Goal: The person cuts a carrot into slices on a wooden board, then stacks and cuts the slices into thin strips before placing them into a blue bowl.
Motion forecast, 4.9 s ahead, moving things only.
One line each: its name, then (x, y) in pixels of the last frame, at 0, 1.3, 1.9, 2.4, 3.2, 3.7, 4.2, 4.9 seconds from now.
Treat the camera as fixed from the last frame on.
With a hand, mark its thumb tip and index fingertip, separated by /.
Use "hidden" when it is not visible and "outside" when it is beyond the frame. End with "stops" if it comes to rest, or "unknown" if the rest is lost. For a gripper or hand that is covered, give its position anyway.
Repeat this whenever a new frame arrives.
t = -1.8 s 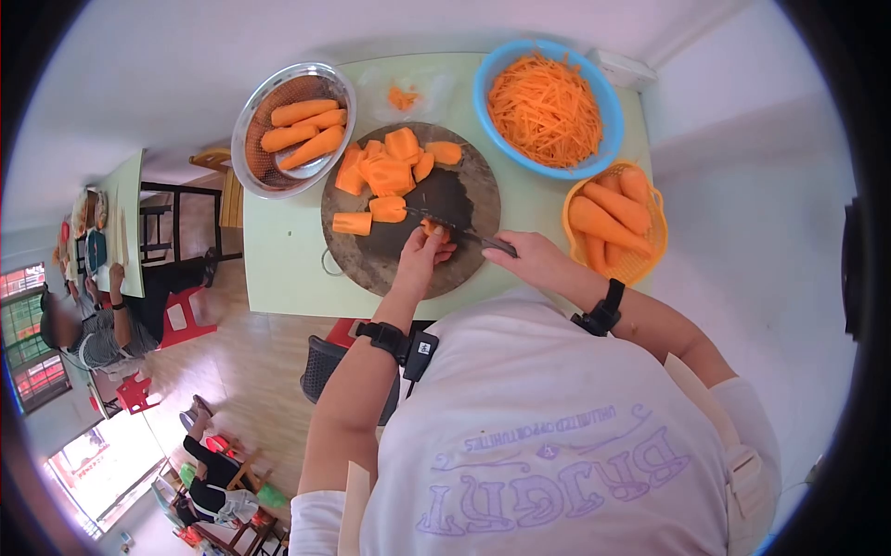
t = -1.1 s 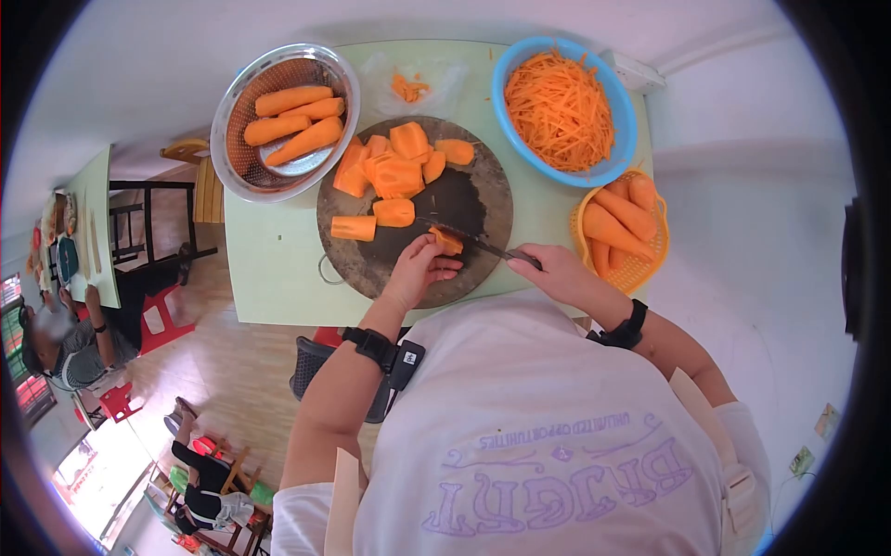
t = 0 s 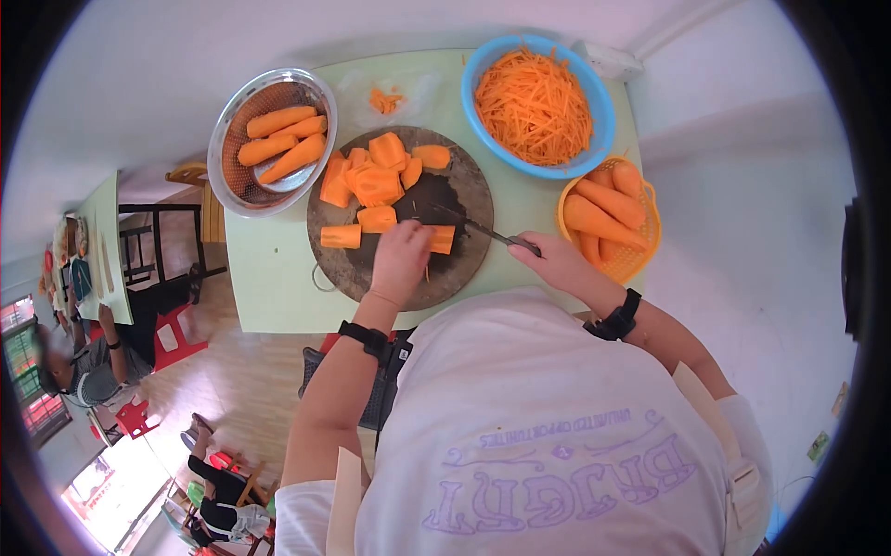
cleaver with dark patterned blade: (484, 231) (458, 234) (461, 233) (460, 233) (466, 235) (465, 236) (466, 229) (465, 236)
left hand: (419, 243)/(420, 226) (444, 243)/(441, 233) (439, 243)/(439, 230) stops
right hand: (514, 252)/(518, 249) (491, 257)/(513, 250) (492, 255)/(513, 250) (491, 255)/(514, 249) (499, 257)/(520, 252) (494, 259)/(517, 254) (492, 248)/(511, 247) (495, 262)/(514, 256)

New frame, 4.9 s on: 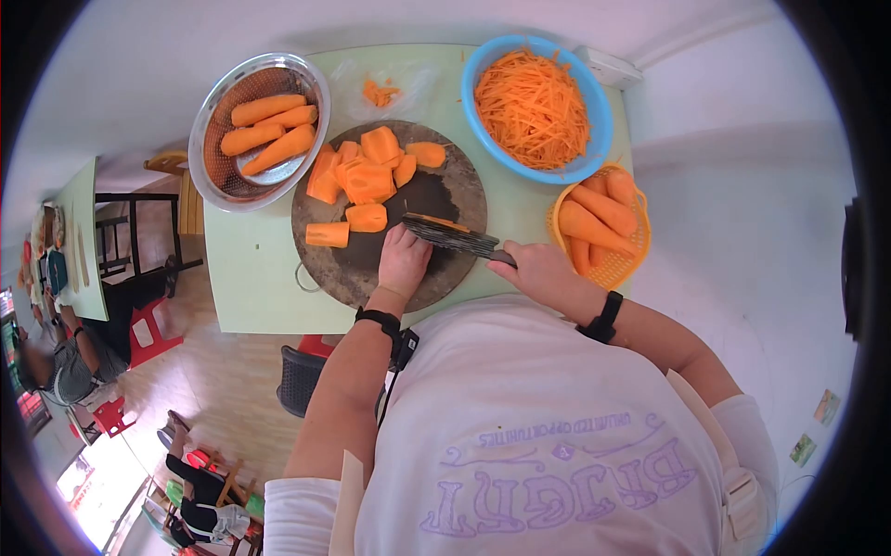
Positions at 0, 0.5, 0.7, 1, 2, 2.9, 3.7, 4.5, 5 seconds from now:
cleaver with dark patterned blade: (459, 239) (450, 234) (444, 230) (460, 239) (458, 230) (457, 240) (457, 239) (448, 232) (472, 227)
right hand: (491, 266)/(508, 261) (484, 258)/(505, 255) (477, 253)/(499, 251) (490, 260)/(511, 257) (480, 252)/(500, 251) (490, 267)/(507, 261) (490, 262)/(511, 262) (482, 256)/(501, 253) (502, 247)/(522, 255)

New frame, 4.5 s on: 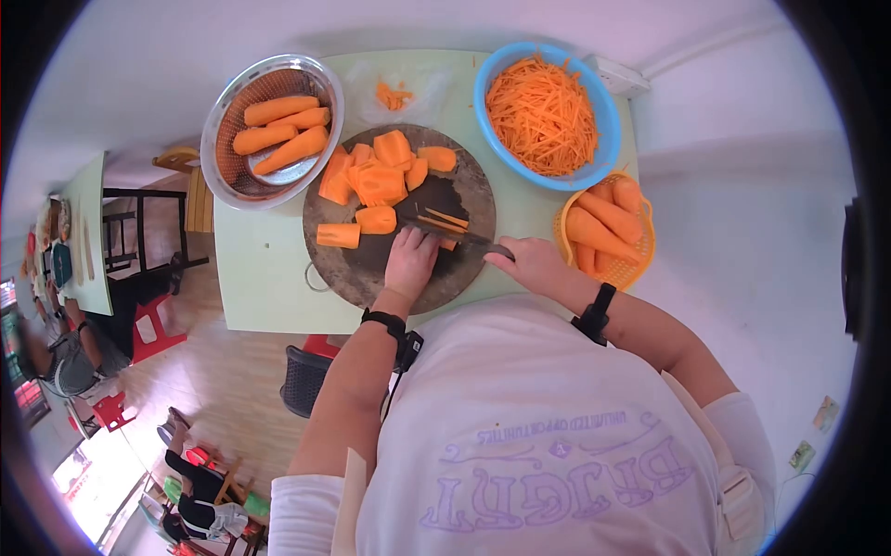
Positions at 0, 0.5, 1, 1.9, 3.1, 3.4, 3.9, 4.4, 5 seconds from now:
cleaver with dark patterned blade: (458, 235) (482, 231) (481, 234) (479, 240) (477, 255) (489, 269) (528, 225) (511, 213) (508, 223)
stack of carrot slices: (443, 243) (448, 237) (448, 238) (423, 227) (443, 233) stops
left hand: (436, 245)/(441, 230) (444, 240)/(449, 224) (444, 240)/(447, 225) (425, 245)/(426, 235) (458, 207)/(453, 205) (455, 200)/(456, 197) (452, 204)/(455, 196) (447, 198)/(447, 195) (448, 208)/(454, 200)
right hand: (491, 259)/(510, 257) (511, 251)/(529, 259) unknown

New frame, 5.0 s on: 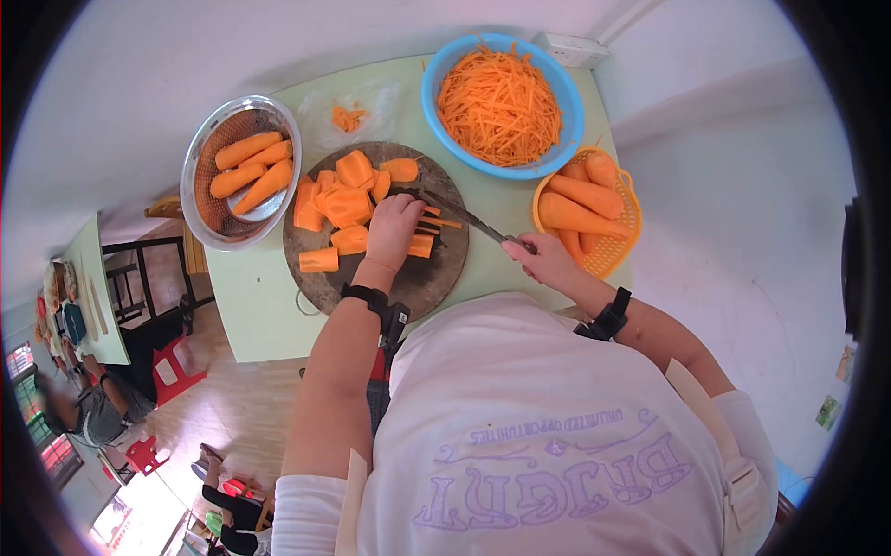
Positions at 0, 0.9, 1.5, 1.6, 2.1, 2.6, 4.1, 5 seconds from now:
cleaver with dark patterned blade: (476, 222) (472, 224) (464, 222) (463, 221) (470, 219) (471, 243) (484, 205) (466, 229)
bunch of thin carrot strips: (439, 220) (439, 220) (439, 220) (439, 220) (439, 220) (439, 220) (431, 205) (420, 206)
left hand: (417, 217)/(420, 208) (419, 215)/(421, 209) (419, 216)/(419, 212) (418, 217)/(419, 212) (410, 221)/(408, 217) (407, 260)/(400, 252) (416, 197)/(412, 191) (404, 207)/(398, 203)

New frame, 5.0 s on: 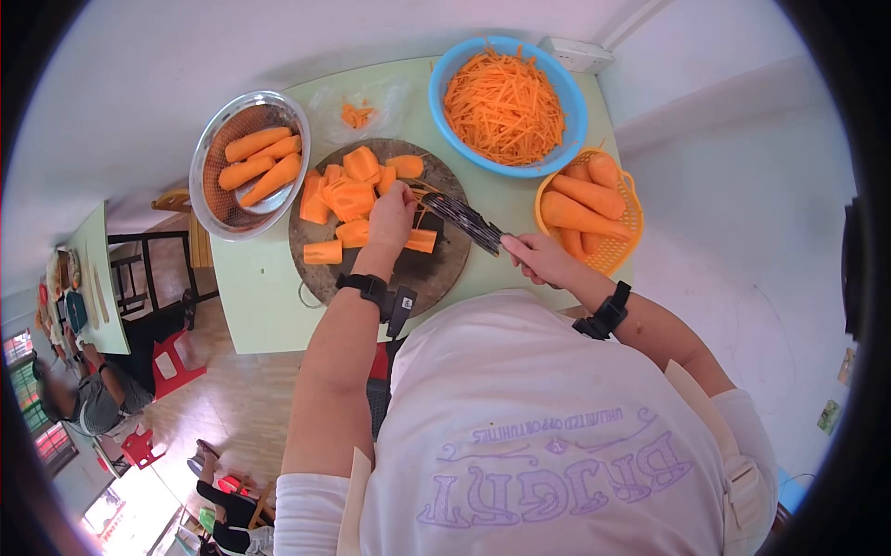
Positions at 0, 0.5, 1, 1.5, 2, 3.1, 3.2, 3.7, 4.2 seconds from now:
cleaver with dark patterned blade: (469, 224) (486, 205) (489, 229) (471, 229) (445, 233) stops
left hand: (409, 203)/(403, 198) (417, 204)/(419, 188) (417, 196)/(422, 186) (412, 196)/(409, 189) (415, 248)/(413, 240) (416, 232)/(414, 227) stops
right hand: (503, 238)/(517, 265) (520, 229)/(527, 258) (524, 259)/(540, 260) (509, 261)/(527, 255) (470, 248)/(495, 253) (469, 249)/(489, 253) stops

